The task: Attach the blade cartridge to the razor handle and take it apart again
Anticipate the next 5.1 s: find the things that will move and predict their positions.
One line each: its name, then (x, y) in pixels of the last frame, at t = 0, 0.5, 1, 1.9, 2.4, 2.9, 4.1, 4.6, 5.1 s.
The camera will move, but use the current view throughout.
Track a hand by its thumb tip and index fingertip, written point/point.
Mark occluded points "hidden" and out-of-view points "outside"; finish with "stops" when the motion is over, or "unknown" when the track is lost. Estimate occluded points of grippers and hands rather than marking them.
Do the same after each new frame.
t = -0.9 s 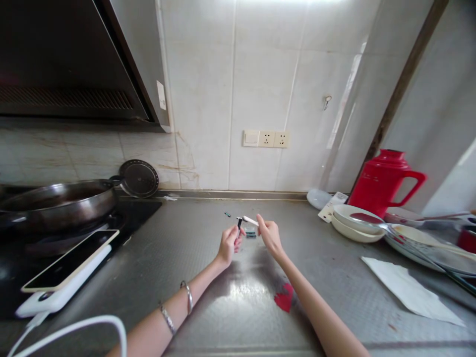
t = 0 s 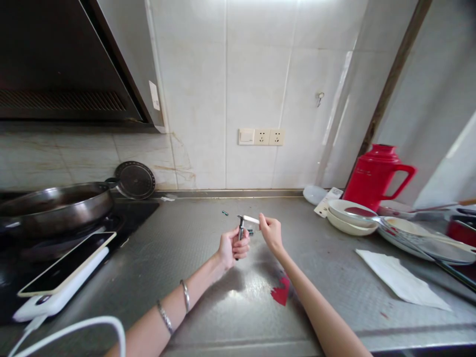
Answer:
white toothbrush: (257, 222) (261, 224) (257, 226) (256, 233) (256, 234) (263, 233) (237, 256) (244, 251) (245, 240)
left hand: (242, 226)/(245, 237) (238, 223)/(237, 244) (237, 224)/(233, 239) (240, 228)/(238, 242) (239, 228)/(237, 241) (238, 227)/(235, 241) (230, 220)/(233, 239) stops
right hand: (260, 215)/(263, 232) (264, 214)/(271, 230) (259, 216)/(265, 230) (258, 220)/(265, 233) (257, 221)/(266, 235) (262, 220)/(271, 233) (238, 256)/(236, 270) (242, 254)/(239, 266) (244, 246)/(240, 256)

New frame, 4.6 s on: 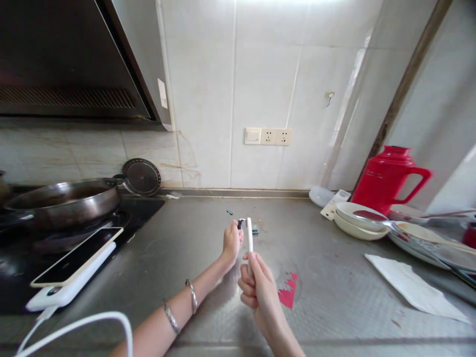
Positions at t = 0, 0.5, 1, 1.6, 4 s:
white toothbrush: (251, 251) (252, 240) (259, 210) (253, 218) (258, 218)
right hand: (250, 254)/(245, 266) (252, 246)/(247, 256) (260, 215)/(256, 227) (255, 217)/(264, 231) (261, 215)/(265, 227)

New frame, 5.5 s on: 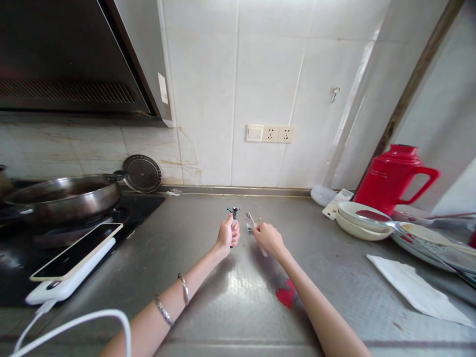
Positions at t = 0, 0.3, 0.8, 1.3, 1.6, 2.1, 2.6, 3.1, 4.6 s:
black and silver razor handle: (234, 224) (234, 224) (235, 226) (237, 228) (237, 228) (238, 228) (237, 229) (235, 227) (244, 228)
white toothbrush: (257, 232) (249, 246) stops
dark razor blade cartridge: (252, 228) (252, 228) (252, 228) (252, 228) (251, 228) (252, 228) (252, 227) (250, 216) (244, 212)
left hand: (232, 210)/(234, 229) (233, 211)/(235, 230) (233, 213)/(235, 230) (236, 215)/(236, 234) (236, 216)/(236, 235) (237, 216)/(238, 235) (236, 217)/(237, 235) (235, 217)/(238, 231) (247, 226)/(246, 228)
right hand: (254, 228)/(256, 238) (248, 239)/(250, 242) (247, 236)/(251, 241) (255, 223)/(254, 225) (255, 228)/(252, 229) (255, 227)/(253, 229) (257, 227)/(253, 229) (256, 218)/(251, 219) (250, 213)/(247, 212)

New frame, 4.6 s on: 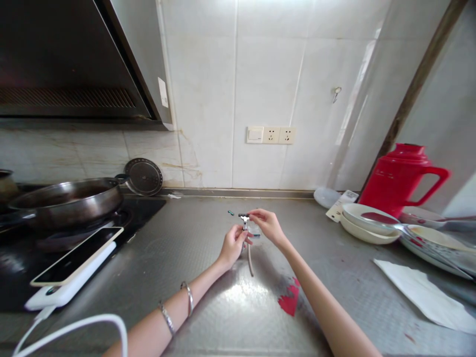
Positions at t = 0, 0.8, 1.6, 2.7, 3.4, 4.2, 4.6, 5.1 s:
black and silver razor handle: (245, 232) (244, 234) (244, 235) (238, 231) (240, 241) stops
dark razor blade cartridge: (244, 215) (244, 216) (243, 217) (229, 213) (238, 227) stops
left hand: (248, 230)/(246, 231) (249, 230)/(247, 232) (250, 230)/(247, 231) (239, 223)/(236, 225) (232, 218)/(231, 227) (224, 215)/(221, 213) (233, 215)/(228, 208) (238, 216)/(237, 208)
right hand: (251, 216)/(248, 215) (251, 217)/(248, 217) (250, 217)/(246, 218) (238, 235)/(242, 242) (241, 245)/(244, 246) (263, 222)/(266, 232) stops

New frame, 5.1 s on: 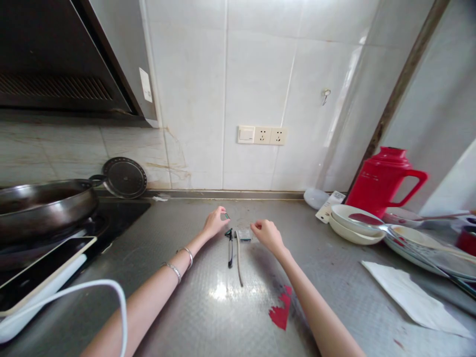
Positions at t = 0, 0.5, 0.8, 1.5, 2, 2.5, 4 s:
black and silver razor handle: (231, 250) (231, 250) (231, 250) (231, 250) (231, 250) (231, 250) (228, 234)
teal razor blade cartridge: (225, 215) (234, 235) (235, 238) (236, 228) (239, 227) (244, 236) (244, 236)
dark razor blade cartridge: (228, 232) (228, 232) (228, 232) (228, 232) (228, 232) (228, 232) (227, 219)
left hand: (228, 220)/(227, 212) (239, 242)/(240, 225) (238, 246)/(241, 231) (234, 230)/(237, 235) (228, 226)/(231, 228) (225, 227)/(228, 230) (231, 242)/(228, 247)
right hand: (253, 225)/(255, 234) (240, 232)/(237, 229) (239, 235)/(236, 231) (240, 227)/(238, 225) (245, 228)/(244, 228) (250, 234)/(248, 235) (239, 228)/(237, 230)

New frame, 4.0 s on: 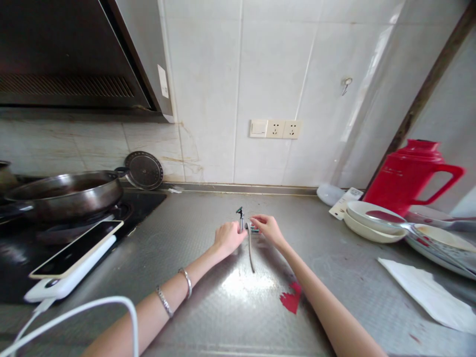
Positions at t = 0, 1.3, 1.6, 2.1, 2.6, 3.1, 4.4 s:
black and silver razor handle: (241, 223) (314, 228) (311, 229) (313, 232) (315, 236) stops
white toothbrush: (250, 248) (251, 245) (250, 245) (251, 241) (262, 244) (290, 224) (324, 237)
dark razor blade cartridge: (239, 209) (301, 218) (302, 220) stops
left hand: (243, 231)/(239, 236) (252, 242)/(247, 249) (252, 242)/(247, 248) (250, 239)/(248, 244) (260, 244)/(258, 247) (263, 241)/(257, 250) (253, 231)/(251, 228)
right hand: (251, 219)/(249, 221) (312, 228)/(308, 226) (310, 230)/(308, 229) (298, 225)/(294, 221) (259, 236)/(258, 231) (288, 217)/(286, 213) (324, 217)/(319, 219)

